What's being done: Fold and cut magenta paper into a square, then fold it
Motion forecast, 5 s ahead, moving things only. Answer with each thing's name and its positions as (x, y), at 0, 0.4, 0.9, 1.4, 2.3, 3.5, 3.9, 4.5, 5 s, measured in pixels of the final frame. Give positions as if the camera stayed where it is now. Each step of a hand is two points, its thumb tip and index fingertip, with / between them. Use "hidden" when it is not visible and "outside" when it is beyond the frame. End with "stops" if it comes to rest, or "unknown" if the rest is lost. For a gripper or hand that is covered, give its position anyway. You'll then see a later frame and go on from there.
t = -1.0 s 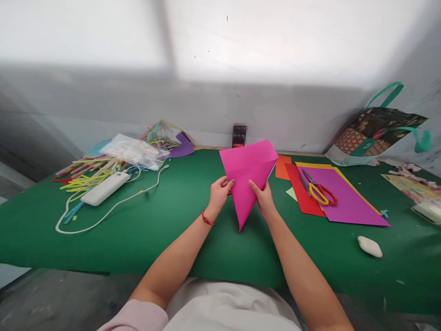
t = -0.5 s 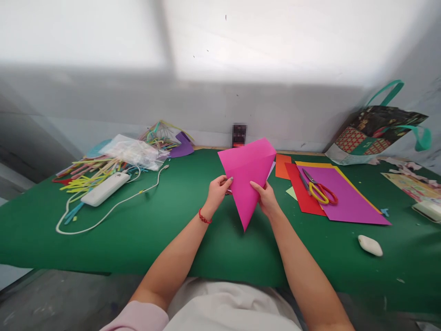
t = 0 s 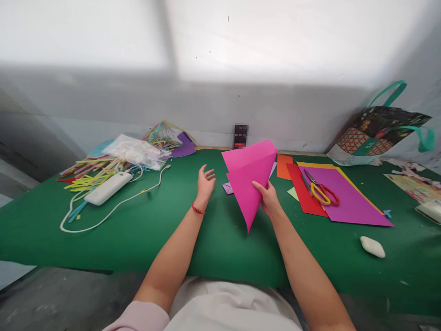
left hand: (215, 174)/(210, 167) (238, 181)/(239, 180) (238, 181)/(234, 184) (238, 181)/(234, 185) (236, 180)/(232, 184) (239, 184)/(235, 185) stops
right hand: (253, 182)/(256, 175) (253, 181)/(257, 174) (251, 181)/(254, 175) (254, 180)/(257, 174) (250, 184)/(250, 181) (259, 179)/(260, 177) (259, 180)/(261, 177) (260, 180)/(261, 177) (264, 177)/(266, 175)

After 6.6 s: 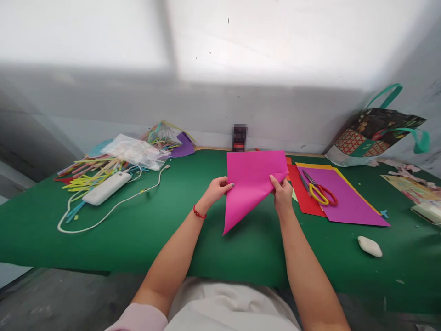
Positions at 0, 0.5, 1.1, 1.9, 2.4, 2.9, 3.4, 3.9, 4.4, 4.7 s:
magenta paper sheet: (251, 181) (241, 171) (233, 167) (234, 167) (244, 162) (280, 157) (281, 161) (284, 162) (286, 160) (283, 164)
left hand: (236, 185)/(233, 187) (229, 178)/(225, 182) (224, 173)/(217, 180) (226, 173)/(219, 179) (227, 171)/(227, 177) (251, 189)/(248, 198) (250, 191)/(246, 202) (251, 196)/(251, 200) (252, 194)/(253, 201) (255, 198)/(255, 203)
right hand: (270, 176)/(271, 172) (246, 187)/(250, 173) (235, 197)/(238, 179) (236, 197)/(235, 189) (241, 191)/(241, 184) (252, 182)/(253, 178) (255, 180)/(256, 178) (259, 178)/(262, 174) (260, 178)/(263, 175) (263, 177)/(267, 175)

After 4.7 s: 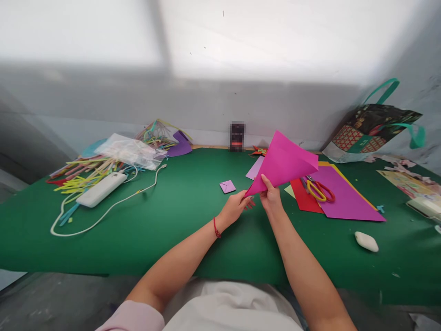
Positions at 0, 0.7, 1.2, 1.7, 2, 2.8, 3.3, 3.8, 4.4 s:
magenta paper sheet: (280, 162) (278, 164) (268, 167) (275, 164) (274, 164) (280, 161) (281, 157) stops

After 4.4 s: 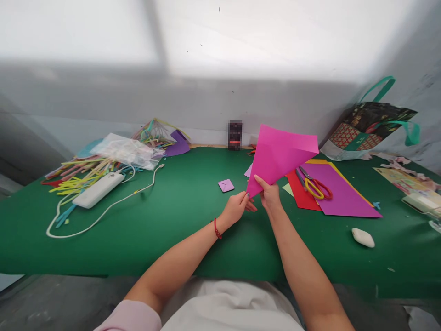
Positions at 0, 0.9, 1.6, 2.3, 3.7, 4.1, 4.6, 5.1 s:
magenta paper sheet: (276, 156) (272, 152) (272, 151) (270, 148) (276, 159) (282, 156) (279, 158) (284, 155)
left hand: (251, 193)/(252, 203) (250, 190)/(252, 199) (250, 192)/(250, 202) (245, 187)/(239, 200) (253, 199)/(257, 203) (249, 193)/(255, 201) stops
right hand: (254, 176)/(258, 174) (249, 178)/(252, 178) (249, 179)/(251, 178) (245, 182)/(249, 182) (258, 174)/(261, 172) stops

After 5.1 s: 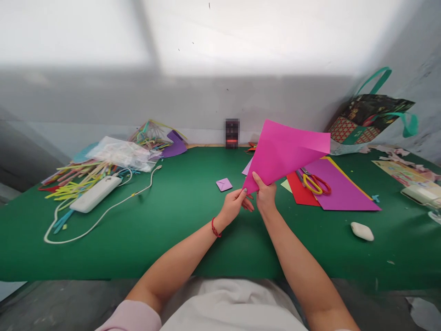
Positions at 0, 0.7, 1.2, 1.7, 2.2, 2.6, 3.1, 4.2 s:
magenta paper sheet: (280, 152) (273, 151) (274, 149) (246, 155) (240, 159) (241, 158) (236, 160) (236, 160)
left hand: (248, 187)/(251, 198) (247, 188)/(248, 197) (247, 189)/(250, 197) (227, 174)/(232, 178) (227, 173)/(225, 183) (226, 173)/(225, 182) (217, 169)/(216, 173) (217, 174)/(211, 161)
right hand: (254, 173)/(258, 172) (249, 175)/(251, 175) (249, 175)/(252, 175) (236, 188)/(237, 180) (232, 191)/(232, 183) (231, 191)/(231, 184) (229, 194)/(230, 188) (229, 196)/(230, 189)

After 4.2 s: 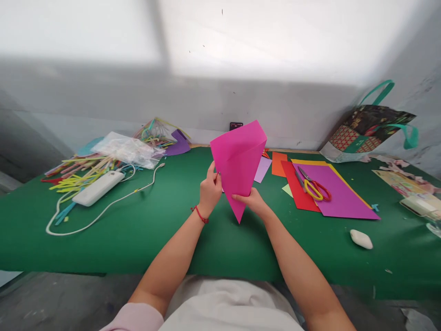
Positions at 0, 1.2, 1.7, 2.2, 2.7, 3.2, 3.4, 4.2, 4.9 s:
magenta paper sheet: (239, 162) (278, 154) (277, 154) (270, 152) (276, 147) (269, 157) (269, 157) (248, 156) (281, 154)
left hand: (220, 174)/(215, 161) (253, 193)/(253, 202) (253, 193)/(253, 201) (246, 188)/(244, 196) (247, 187)/(245, 193) (246, 189)/(245, 196) (246, 189)/(245, 196) (232, 175)/(232, 185) (254, 193)/(254, 197)
right hand: (231, 196)/(232, 190) (255, 176)/(257, 177) (254, 177)/(257, 178) (247, 179)/(253, 187) (247, 180)/(250, 185) (247, 180)/(252, 184) (248, 179)/(252, 182) (234, 192)/(237, 186) (255, 176)/(259, 174)

